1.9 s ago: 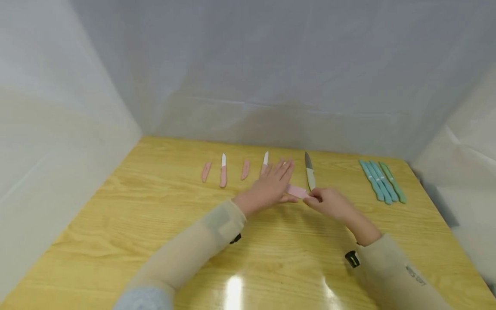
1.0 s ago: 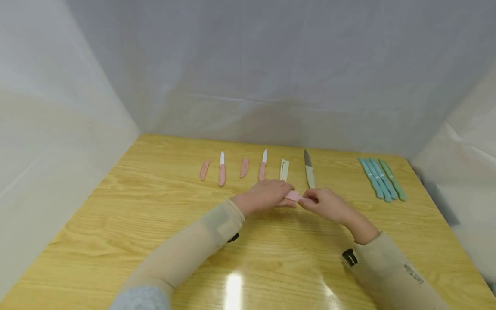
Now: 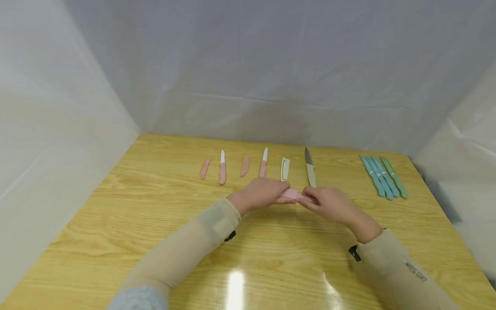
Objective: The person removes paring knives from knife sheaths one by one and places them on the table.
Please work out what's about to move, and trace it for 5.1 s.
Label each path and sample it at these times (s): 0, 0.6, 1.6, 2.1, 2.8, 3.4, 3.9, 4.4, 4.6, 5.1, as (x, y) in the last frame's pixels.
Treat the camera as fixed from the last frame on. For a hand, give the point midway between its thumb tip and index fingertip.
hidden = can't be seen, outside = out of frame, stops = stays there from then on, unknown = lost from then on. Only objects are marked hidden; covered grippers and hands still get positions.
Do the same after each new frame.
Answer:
right hand: (293, 200) (295, 199) (296, 198) (297, 199) (297, 199) (298, 199) (302, 198) (304, 199) stops

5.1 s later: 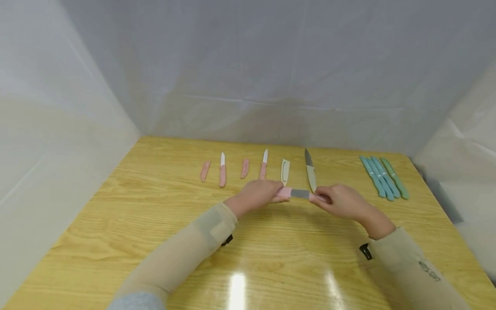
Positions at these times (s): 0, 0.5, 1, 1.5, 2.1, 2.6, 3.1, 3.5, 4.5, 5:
pink-handled knife with steel blade: (311, 196) (312, 197) (312, 197) (313, 196) (314, 196) (317, 196) (318, 195) stops

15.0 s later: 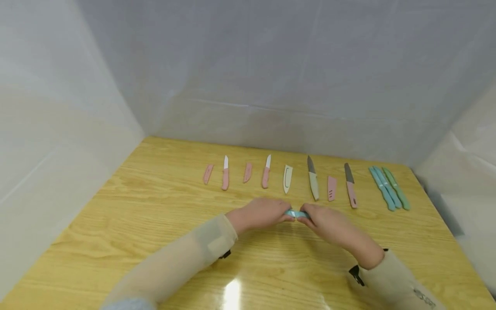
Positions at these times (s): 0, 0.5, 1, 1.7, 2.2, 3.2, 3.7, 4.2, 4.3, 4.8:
blue knife sheath: (289, 213) (287, 213) (284, 214) (281, 215) (280, 215) (276, 216) (273, 216) (273, 216) (272, 215) (257, 209)
left hand: (281, 216) (279, 217) (277, 218) (274, 219) (274, 220) (270, 221) (268, 220) (267, 220) (267, 220) (251, 214)

